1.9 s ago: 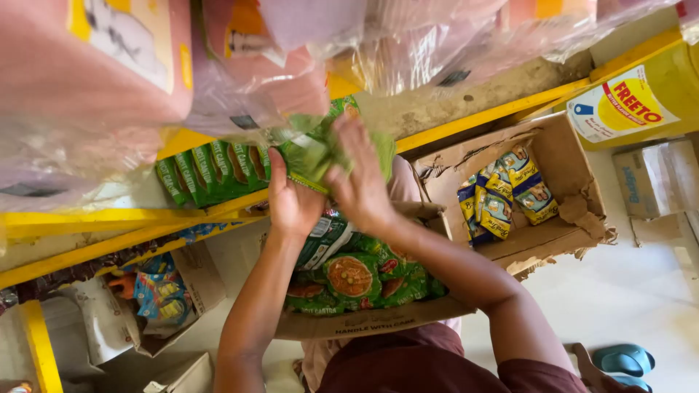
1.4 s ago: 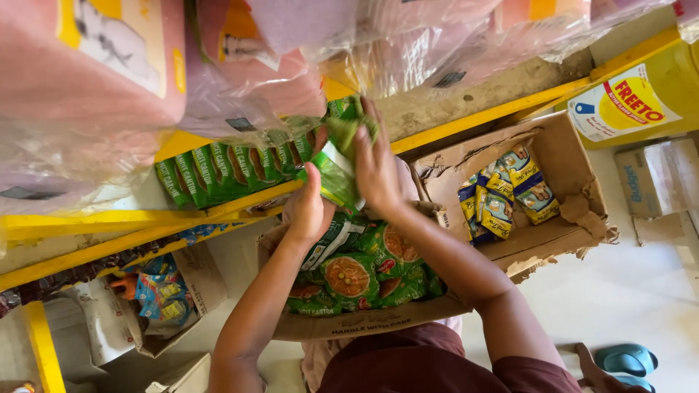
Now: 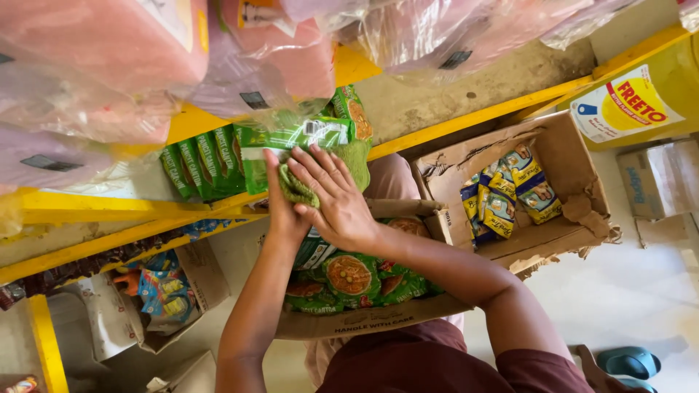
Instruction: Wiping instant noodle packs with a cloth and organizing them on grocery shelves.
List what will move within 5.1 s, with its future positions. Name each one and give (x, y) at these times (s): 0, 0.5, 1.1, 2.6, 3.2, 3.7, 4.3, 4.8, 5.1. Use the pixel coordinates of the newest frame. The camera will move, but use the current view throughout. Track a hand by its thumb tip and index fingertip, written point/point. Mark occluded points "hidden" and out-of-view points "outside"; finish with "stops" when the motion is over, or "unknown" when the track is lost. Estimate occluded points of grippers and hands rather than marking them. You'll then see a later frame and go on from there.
green cleaning cloth: (325, 172) (337, 167) (338, 169) (337, 203) (318, 174) (338, 127) (318, 169) (314, 192) (333, 144)
green Pancit Canton noodle pack: (291, 151) (289, 160) (276, 165) (284, 178) (298, 164) (334, 188) (327, 195) (281, 158) (315, 177)
left hand: (261, 157)/(298, 146) (275, 166)/(314, 151) (257, 172)/(279, 139) (219, 176)/(271, 143) (249, 154)/(306, 131) (309, 178)/(327, 165) (292, 173)/(321, 168) (244, 174)/(302, 138) (270, 162)/(321, 147)
right hand: (293, 207)/(289, 161) (310, 186)/(305, 138) (345, 157)/(328, 168) (319, 214)/(299, 199) (296, 194)/(296, 139) (331, 133)/(329, 96) (301, 175)/(295, 122) (294, 215)/(293, 156) (325, 148)/(329, 105)

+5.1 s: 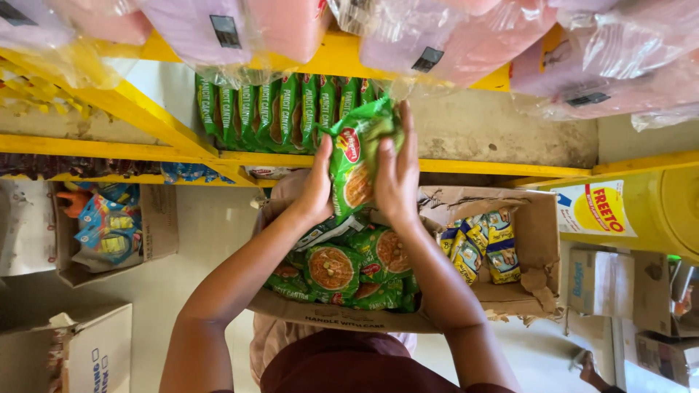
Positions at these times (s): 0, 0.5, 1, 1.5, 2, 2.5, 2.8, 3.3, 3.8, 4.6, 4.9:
green cleaning cloth: (382, 140) (410, 160) (446, 162) (388, 168) (433, 146) (374, 248) (357, 241) stops
green Pancit Canton noodle pack: (356, 162) (372, 172) (370, 173) (368, 196) (380, 178) (355, 158) (376, 186) (405, 142) (413, 146) (420, 144) (419, 125)
left hand: (327, 129)/(369, 137) (347, 152)/(363, 139) (356, 155)/(366, 165) (375, 180)/(375, 199) (361, 171)/(368, 183) (308, 137)/(323, 138) (358, 166)/(371, 177) (397, 157)/(369, 125) (404, 164)/(397, 144) (410, 154)/(410, 105) (410, 134)/(419, 64)
right hand: (387, 139)/(406, 102) (420, 136)/(415, 129) (471, 176)/(484, 137) (386, 176)/(393, 150) (444, 143)/(435, 139) (364, 241)/(357, 229) (418, 181)/(430, 162) (429, 176)/(426, 159) (420, 193)/(413, 174) (432, 182)/(421, 161) (429, 162)/(439, 133)

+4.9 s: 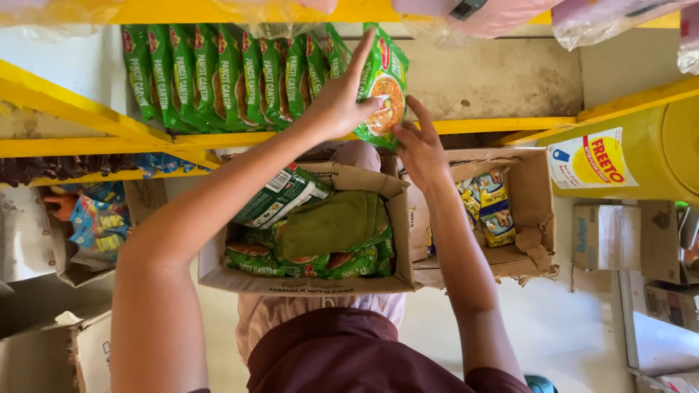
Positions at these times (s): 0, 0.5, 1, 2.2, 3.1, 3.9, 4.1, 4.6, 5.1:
green cleaning cloth: (331, 226) (331, 226) (331, 226) (331, 226) (331, 226) (331, 226) (331, 226) (357, 202) (372, 141)
green Pancit Canton noodle pack: (382, 92) (388, 79) (394, 66) (377, 82) (374, 92) (366, 84) (360, 78) stops
green Pancit Canton noodle pack: (303, 262) (303, 262) (303, 262) (303, 262) (303, 262) (303, 262) (303, 262) (303, 262) (310, 233)
left hand: (375, 103)/(368, 23) (387, 85)/(388, 52) (385, 82)/(385, 48) (374, 70)/(370, 49) (363, 61)/(372, 30) (363, 64)/(366, 38) (344, 100)/(337, 95) (307, 238)/(302, 243) (293, 216)/(297, 203)
right hand: (399, 130)/(408, 98) (401, 80)/(387, 73) (390, 65)/(388, 58) (377, 107)/(372, 78) (380, 127)/(385, 104) (405, 92)/(408, 68) (375, 143)/(358, 130) (313, 220)/(301, 203) (403, 108)/(381, 103)

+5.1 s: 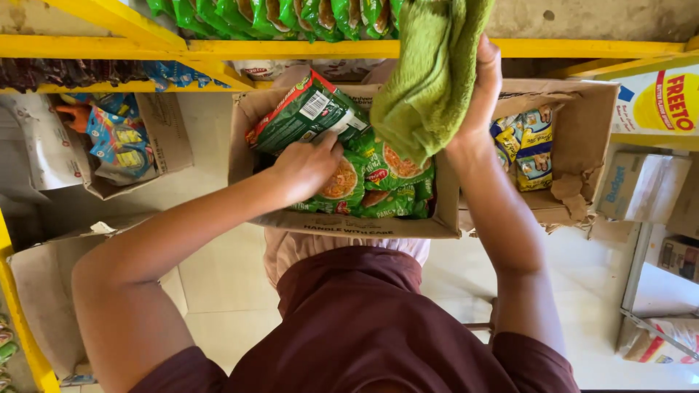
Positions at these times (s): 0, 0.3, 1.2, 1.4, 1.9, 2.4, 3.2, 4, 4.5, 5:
green cleaning cloth: (428, 82) (421, 83) (341, 72) (348, 51) (351, 56) (344, 51) (412, 12) (462, 25) (356, 64) (362, 57)
green Pancit Canton noodle pack: (339, 182) (339, 193) (330, 33) (334, 25) (335, 38) (341, 32) (360, 95) (360, 71) (351, 122) (347, 107)
left hand: (322, 162)/(326, 149) (333, 211)/(336, 172) (286, 43)/(333, 5) (301, 56)/(345, 32) (292, 48)/(336, 30) (298, 39)/(343, 36) (313, 60)/(359, 32) (345, 82)/(333, 14) (350, 100)/(363, 84) (348, 121)/(353, 73)
right hand: (478, 39)/(450, 30) (470, 55)/(438, 27) (311, 116)/(352, 32) (328, 81)/(354, 3) (328, 82)/(367, 15) (324, 78)/outside (420, 33)/(414, 34) (464, 0)/(465, 27) (339, 84)/(342, 22) (360, 65)/(363, 42)

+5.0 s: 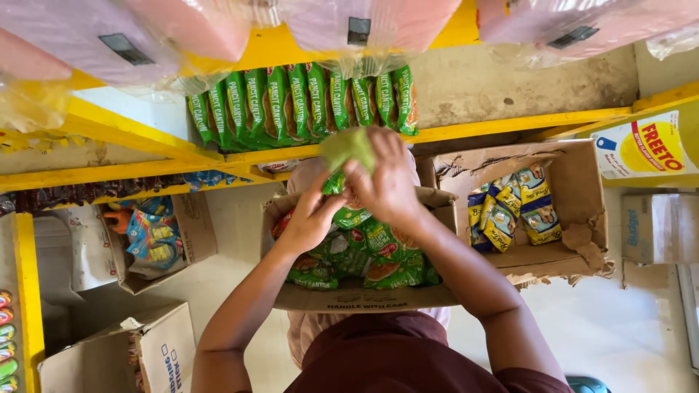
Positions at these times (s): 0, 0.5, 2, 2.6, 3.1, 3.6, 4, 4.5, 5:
green cleaning cloth: (349, 150) (389, 128) (342, 180) (354, 169) (372, 165) (376, 161) (366, 175) (342, 181) (339, 190)
green Pancit Canton noodle pack: (343, 186) (360, 188) (346, 206) (341, 200) (346, 193) (349, 196) (345, 187) (326, 163) (320, 160)
left hand: (344, 198)/(344, 160) (356, 192)/(347, 177) (323, 182)/(335, 186) (319, 177)/(334, 180) (342, 198)/(343, 151) (335, 190)/(359, 176) (311, 161)/(350, 159) (284, 171)/(325, 161) (270, 173)/(312, 143)
right hand: (347, 160)/(348, 139) (392, 125)/(384, 160) (336, 198)/(329, 157) (359, 166)/(338, 149) (373, 164)/(360, 149) (374, 158)/(366, 145) (388, 157)/(364, 132) (327, 197)/(328, 143) (312, 226)/(308, 169)

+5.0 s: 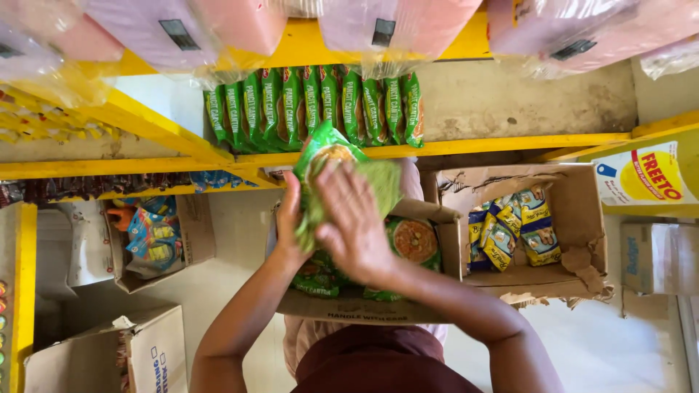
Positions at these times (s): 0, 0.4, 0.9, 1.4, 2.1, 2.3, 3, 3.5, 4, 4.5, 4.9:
green cleaning cloth: (347, 196) (363, 165) (395, 141) (387, 169) (369, 192) (370, 179) (359, 216) (380, 212) (356, 195) (358, 216) (375, 190)
green Pancit Canton noodle pack: (331, 166) (335, 180) (362, 189) (337, 190) (350, 168) (344, 164) (335, 189) (347, 213) (337, 203) (328, 193) (341, 194)
left hand: (281, 175)/(324, 149) (288, 180)/(318, 144) (325, 194)/(362, 174) (307, 165)/(348, 169) (313, 171)/(347, 157) (320, 174)/(353, 167) (327, 171)/(361, 184) (338, 166)/(374, 175) (334, 164)/(368, 171) stops
right hand: (319, 229)/(319, 173) (378, 148)/(369, 122) (397, 128)/(396, 117) (331, 197)/(332, 175) (300, 251)/(314, 177) (312, 216)/(306, 172) (359, 175)/(359, 169) (362, 176)/(366, 163) (358, 179)/(361, 116) (336, 211)/(319, 142) (383, 158)/(380, 141)

